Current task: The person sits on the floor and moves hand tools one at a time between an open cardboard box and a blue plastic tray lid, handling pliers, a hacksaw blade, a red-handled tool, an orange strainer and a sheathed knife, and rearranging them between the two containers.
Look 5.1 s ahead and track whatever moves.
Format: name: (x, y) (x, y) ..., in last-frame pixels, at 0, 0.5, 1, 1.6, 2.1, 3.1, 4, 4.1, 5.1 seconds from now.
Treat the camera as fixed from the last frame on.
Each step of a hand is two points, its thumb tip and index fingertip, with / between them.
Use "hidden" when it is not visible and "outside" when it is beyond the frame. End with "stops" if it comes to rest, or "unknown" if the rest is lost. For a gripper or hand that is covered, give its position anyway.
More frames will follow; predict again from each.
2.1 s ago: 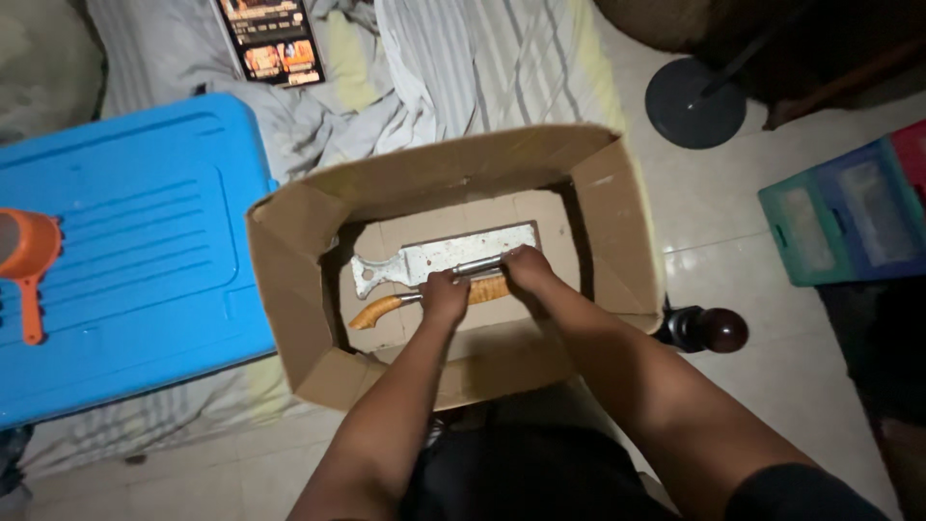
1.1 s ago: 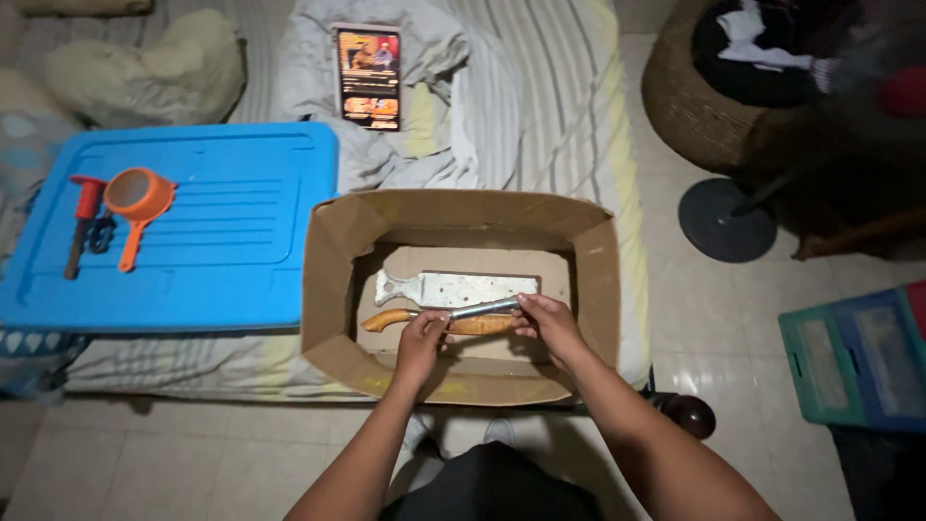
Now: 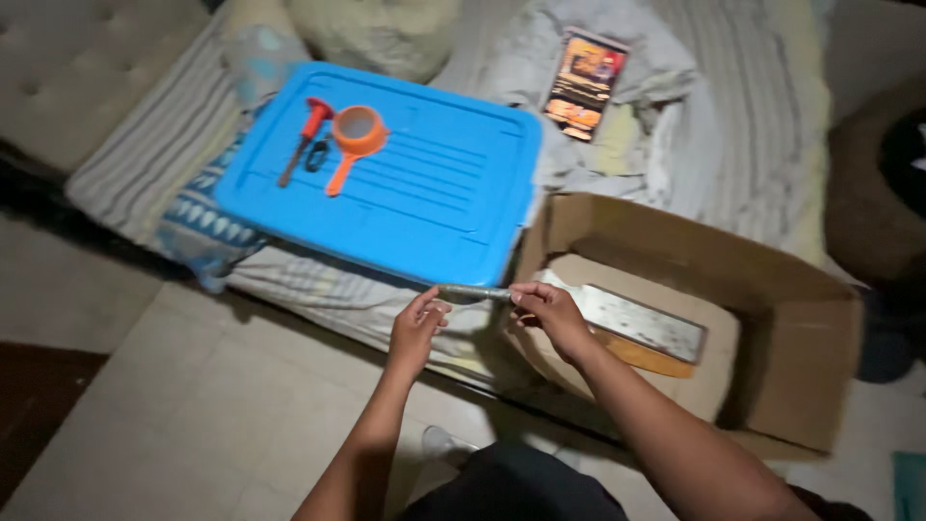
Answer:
short silver metal rod: (476, 291) (374, 275) (373, 222) (393, 184) (380, 177) hidden (382, 178) stops
left hand: (440, 308)/(438, 290) (334, 292)/(328, 271) (336, 226)/(335, 215) (351, 171)/(358, 169) (338, 160)/(349, 154) (348, 149)/(356, 114) (387, 138)/(426, 141) (388, 139)/(429, 145) (391, 173)/(441, 207)
right hand: (519, 295)/(512, 291) (401, 269)/(399, 268) (397, 209)/(400, 209) (415, 172)/(412, 174) (385, 176)/(392, 175) (378, 154)/(384, 160) (339, 155)/(355, 119) (354, 165)/(367, 124) (426, 263)/(465, 240)

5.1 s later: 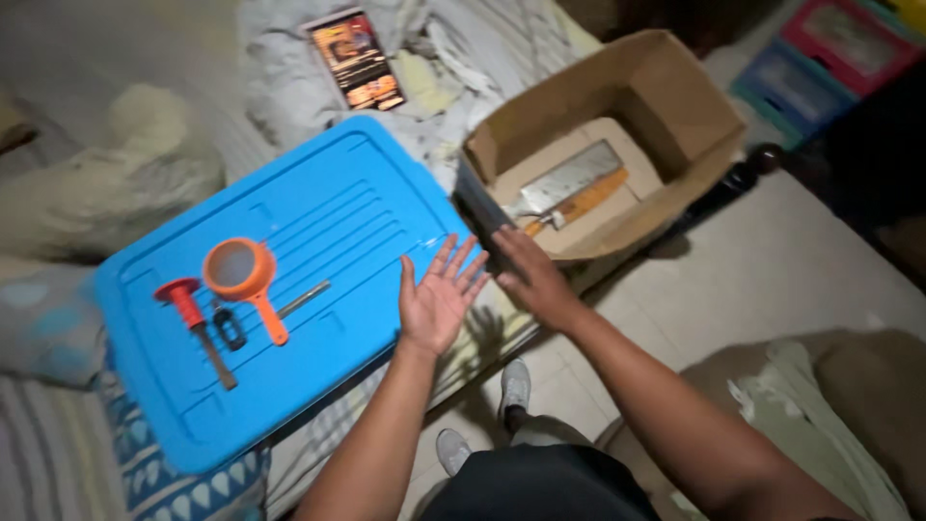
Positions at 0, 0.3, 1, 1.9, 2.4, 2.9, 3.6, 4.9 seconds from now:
knife in wooden sheath: (570, 210) (570, 210) (570, 210) (570, 210) (570, 209) (566, 230) (592, 175) (623, 168)
left hand: (401, 255)/(457, 236) (455, 241)/(504, 219) (659, 202)/(658, 166) (610, 153)/(608, 125) (607, 177)/(600, 164) (578, 200)/(578, 184) (647, 138)/(633, 111) (694, 147)/(690, 155)
right hand: (501, 282)/(500, 236) (701, 225)/(651, 212) (733, 188)/(734, 150) (664, 132)/(657, 110) (638, 152)/(629, 144) (615, 173)/(601, 169) (682, 103)/(677, 77) (716, 83)/(699, 87)

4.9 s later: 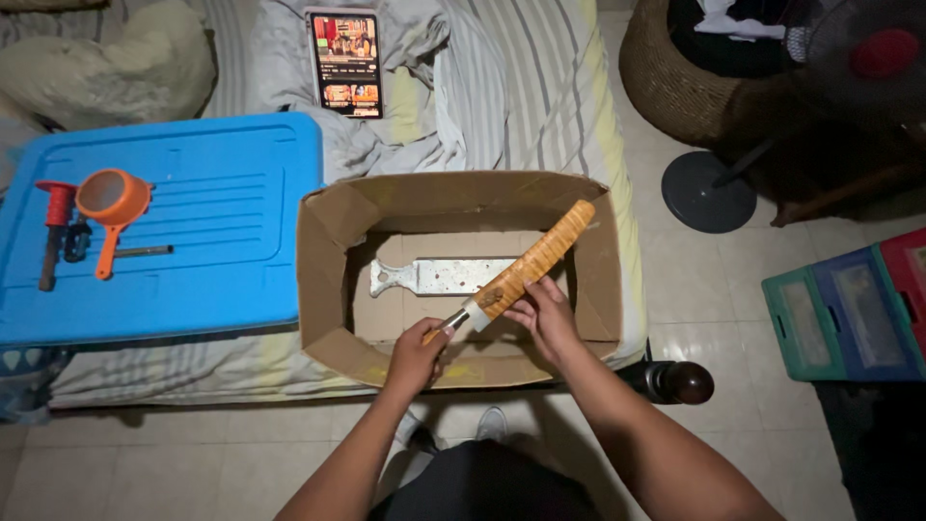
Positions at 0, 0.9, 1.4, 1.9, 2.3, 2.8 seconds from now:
knife in wooden sheath: (498, 295) (355, 306) (230, 305) (199, 270) (209, 253) (211, 245)
left hand: (449, 330)/(450, 334) (272, 360)/(282, 360) (132, 387)/(147, 371) (129, 332)/(138, 320) (127, 289)/(137, 285) (132, 269)/(130, 263)
right hand: (529, 280)/(520, 272) (338, 301)/(338, 290) (176, 295)/(178, 294) (144, 264)/(156, 253) (169, 241)/(178, 231) (175, 232)/(180, 222)

